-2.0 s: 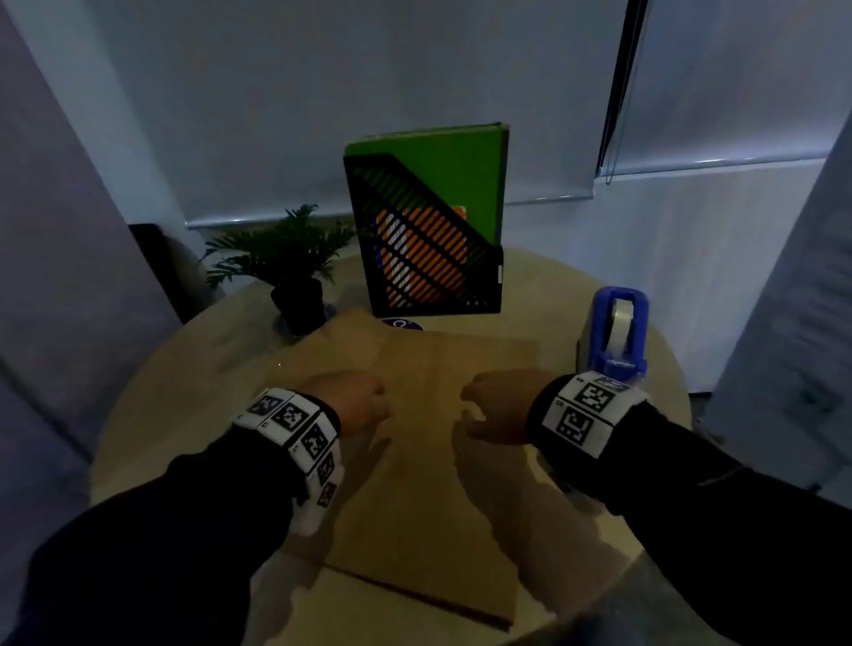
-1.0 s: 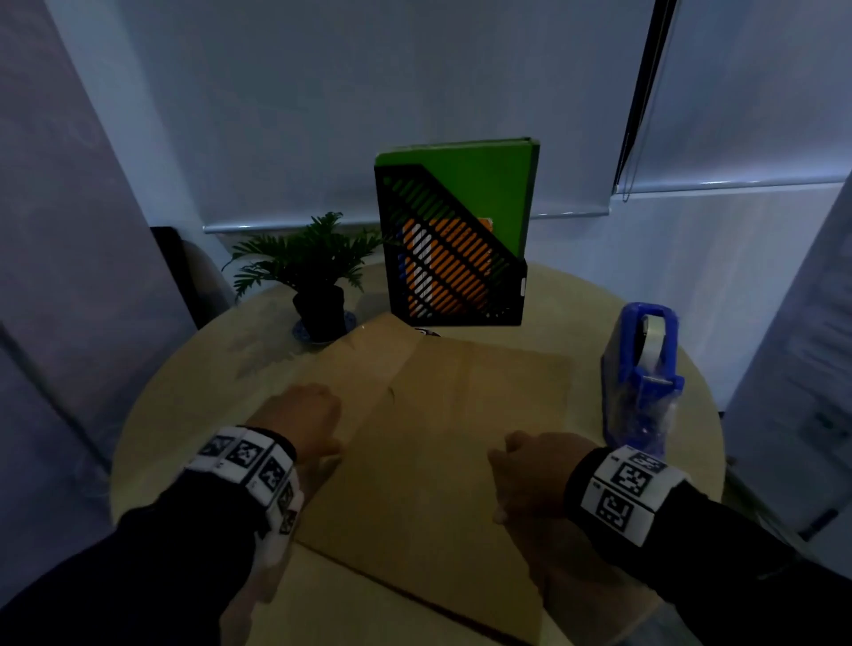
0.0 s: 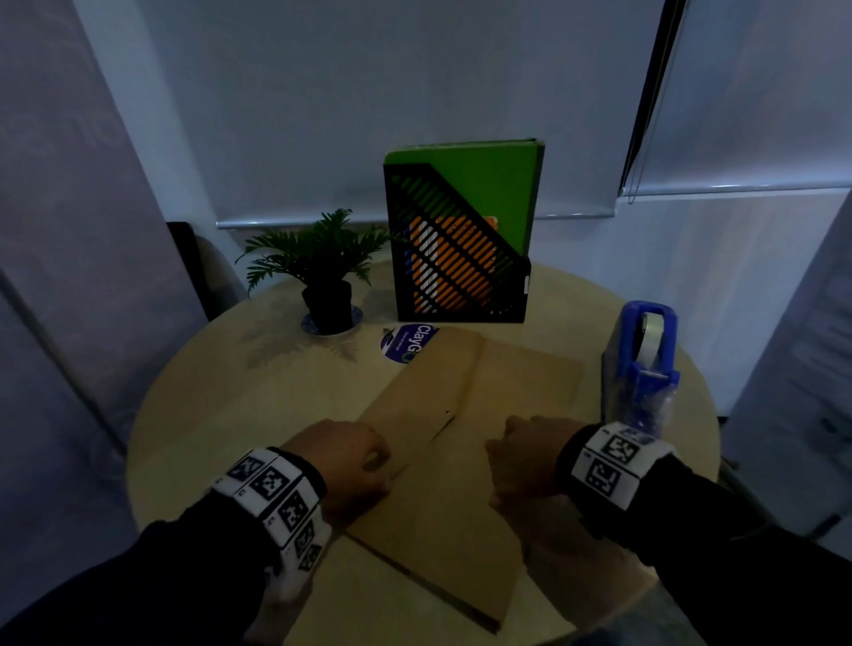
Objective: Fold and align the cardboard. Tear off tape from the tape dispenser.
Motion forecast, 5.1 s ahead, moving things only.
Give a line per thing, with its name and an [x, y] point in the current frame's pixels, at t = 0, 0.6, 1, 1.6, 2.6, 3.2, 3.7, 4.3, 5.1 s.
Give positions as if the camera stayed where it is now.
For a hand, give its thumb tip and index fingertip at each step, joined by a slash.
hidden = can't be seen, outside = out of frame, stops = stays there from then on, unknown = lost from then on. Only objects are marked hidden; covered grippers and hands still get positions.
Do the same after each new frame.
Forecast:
brown cardboard envelope: [459, 453] [459, 446] [459, 452] [451, 428] stops
left hand: [391, 476]/[391, 450] [366, 487]/[378, 438] [393, 424]/[391, 418] [628, 353]/[620, 344] [629, 368]/[636, 369] [659, 353]/[646, 368] [675, 345]/[631, 363] [648, 371]/[636, 378] [641, 384]/[645, 385]
right hand: [482, 494]/[497, 455] [448, 462]/[451, 438] [473, 415]/[477, 379] [687, 302]/[673, 322] [628, 305]/[665, 345] [631, 304]/[663, 344] [629, 307]/[659, 346] [625, 309]/[659, 349] [625, 313]/[660, 346]

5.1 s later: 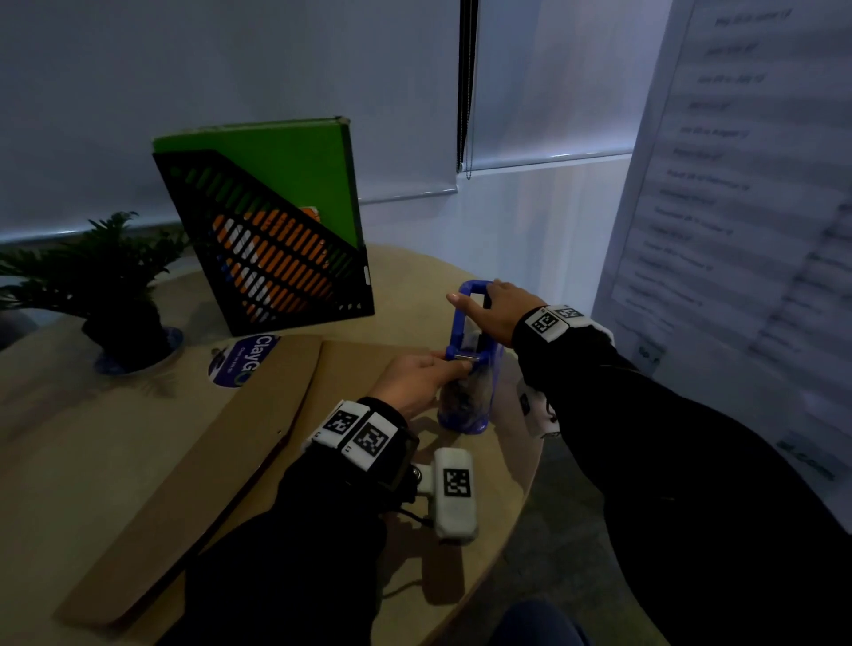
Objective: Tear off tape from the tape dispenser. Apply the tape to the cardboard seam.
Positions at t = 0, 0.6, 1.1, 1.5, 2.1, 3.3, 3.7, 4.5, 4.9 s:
brown cardboard envelope: [273, 456] [273, 456] [273, 456] [273, 456] [273, 456] [273, 456] [273, 456] [300, 466] [293, 439]
strip of clear tape: hidden hidden hidden [466, 364] [388, 366] [212, 398] [196, 405] [235, 423] [221, 485]
left hand: [466, 367]/[469, 367] [468, 358]/[471, 369] [471, 365]/[475, 367] [467, 371]/[470, 380] [384, 365]/[389, 370] [211, 414]/[216, 415] [172, 428]/[181, 411] [173, 556]/[211, 494] [196, 554]/[229, 480]
right hand: [449, 296]/[489, 322] [449, 299]/[488, 314] [449, 299]/[487, 309] [448, 302]/[487, 311] [433, 294]/[468, 277] [206, 391]/[207, 398] [212, 377]/[207, 386] [235, 412]/[237, 419] [219, 469]/[222, 480]

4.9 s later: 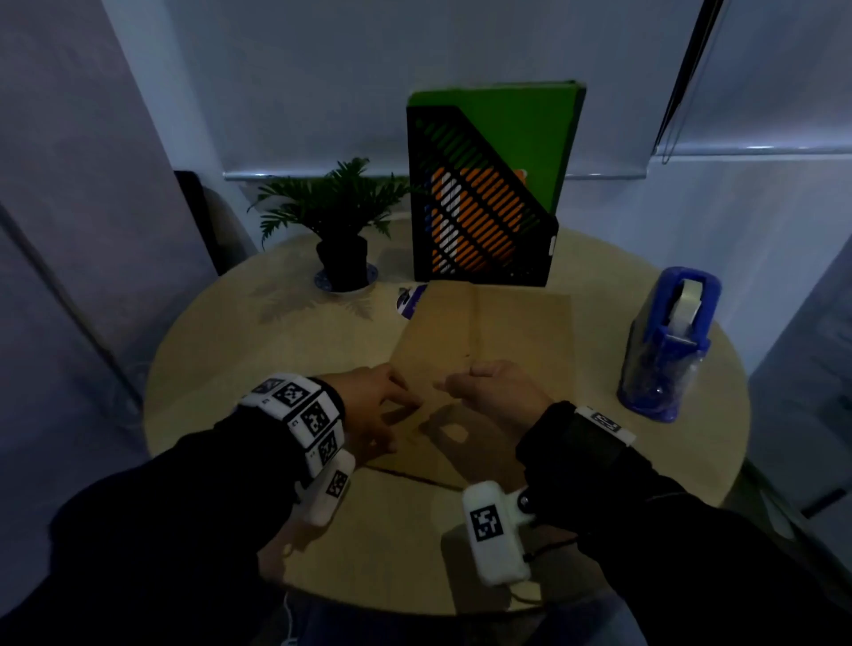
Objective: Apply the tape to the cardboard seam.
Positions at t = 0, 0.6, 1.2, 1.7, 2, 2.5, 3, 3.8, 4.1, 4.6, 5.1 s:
strip of clear tape: [438, 393] [429, 433] [428, 443] [429, 446] [428, 445] [426, 448] [424, 450] stops
left hand: [398, 444]/[420, 396] [406, 449]/[428, 392] [406, 445]/[406, 440] [405, 451]/[409, 447] [404, 454]/[406, 448] [408, 445]/[403, 448] [411, 453]/[406, 442] [409, 461]/[414, 455] [410, 447]/[412, 449] [416, 456]/[409, 450] [418, 459]/[405, 448]
right hand: [436, 379]/[441, 389] [431, 422]/[432, 435] [429, 429]/[436, 438] [427, 434]/[437, 438] [427, 435]/[431, 441] [427, 435]/[425, 442] [427, 434]/[426, 439] [429, 435]/[431, 430] [422, 441]/[430, 440] [426, 439]/[430, 442] [428, 443]/[437, 447]

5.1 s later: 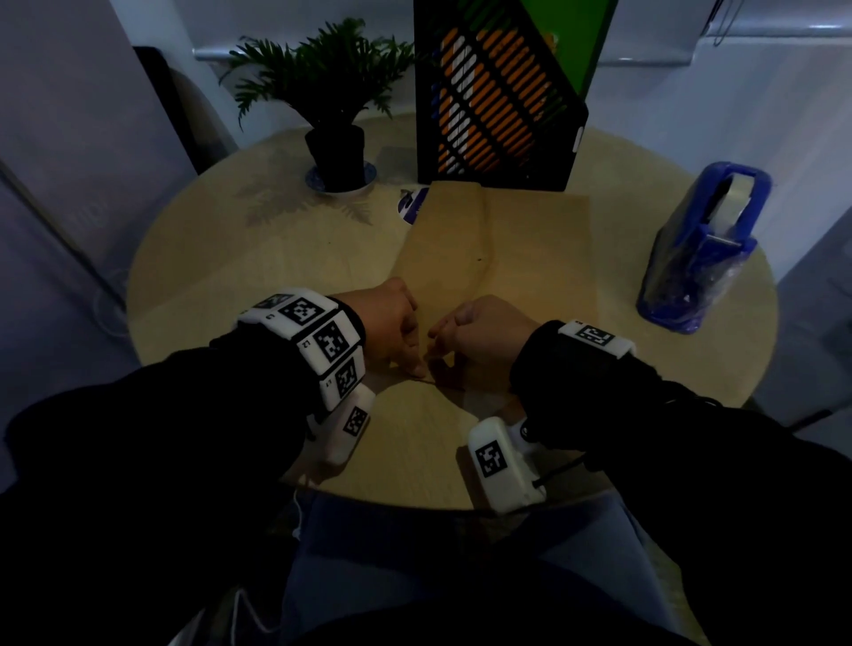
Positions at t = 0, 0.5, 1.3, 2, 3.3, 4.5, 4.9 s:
left hand: [421, 367]/[408, 356] [419, 364]/[408, 347] [422, 375]/[427, 308] [423, 375]/[433, 285] [417, 376]/[430, 283] [424, 376]/[431, 299] [424, 381]/[422, 321]
right hand: [432, 349]/[441, 355] [429, 339]/[435, 346] [426, 346]/[438, 348] [431, 341]/[455, 339] [471, 388]/[414, 364] [454, 378]/[424, 355] [445, 373]/[443, 370]

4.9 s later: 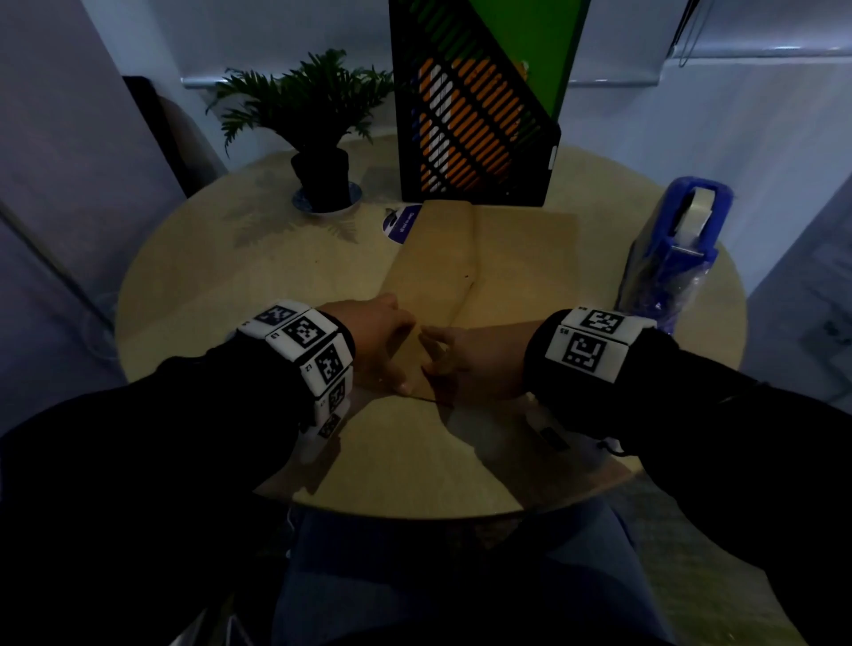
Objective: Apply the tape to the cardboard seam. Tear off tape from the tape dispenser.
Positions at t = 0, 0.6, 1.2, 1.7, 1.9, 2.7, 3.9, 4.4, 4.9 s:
strip of clear tape: [422, 368] [406, 375] [406, 354] stops
left hand: [409, 394]/[407, 335] [383, 393]/[390, 336] [389, 362]/[400, 309] [571, 237]/[569, 241] [637, 242]/[628, 253] [700, 218]/[699, 250] [703, 249]/[708, 261] [701, 253]/[693, 273] [683, 268]/[680, 284]
right hand: [429, 385]/[428, 383] [422, 404]/[399, 377] [490, 303]/[461, 280] [691, 207]/[671, 192] [718, 201]/[707, 201] [700, 172]/[721, 233] stops

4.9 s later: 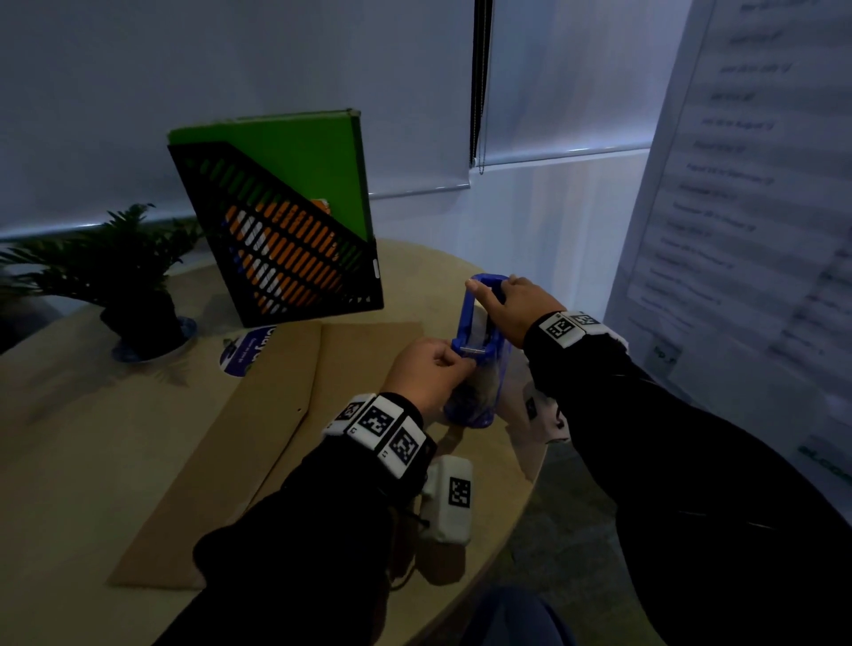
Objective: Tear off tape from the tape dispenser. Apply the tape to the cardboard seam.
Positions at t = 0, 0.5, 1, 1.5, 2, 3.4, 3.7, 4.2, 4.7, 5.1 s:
strip of clear tape: [467, 358] [386, 344] [320, 369] [242, 388] [250, 445] [243, 500] [253, 498] stops
left hand: [470, 366]/[466, 384] [368, 345]/[391, 341] [298, 380]/[324, 376] [217, 412]/[248, 391] [182, 482]/[202, 464] [218, 523]/[232, 481] [218, 523]/[233, 480] [227, 505]/[233, 483] [237, 527]/[229, 486] [236, 526]/[224, 487]
right hand: [469, 282]/[501, 324] [431, 286]/[434, 283] [312, 351]/[319, 360] [234, 375]/[235, 386] [240, 429]/[248, 451] [246, 485]/[264, 481] [245, 486]/[258, 489] [249, 484]/[278, 480] [256, 484]/[277, 485] [256, 479]/[272, 489]

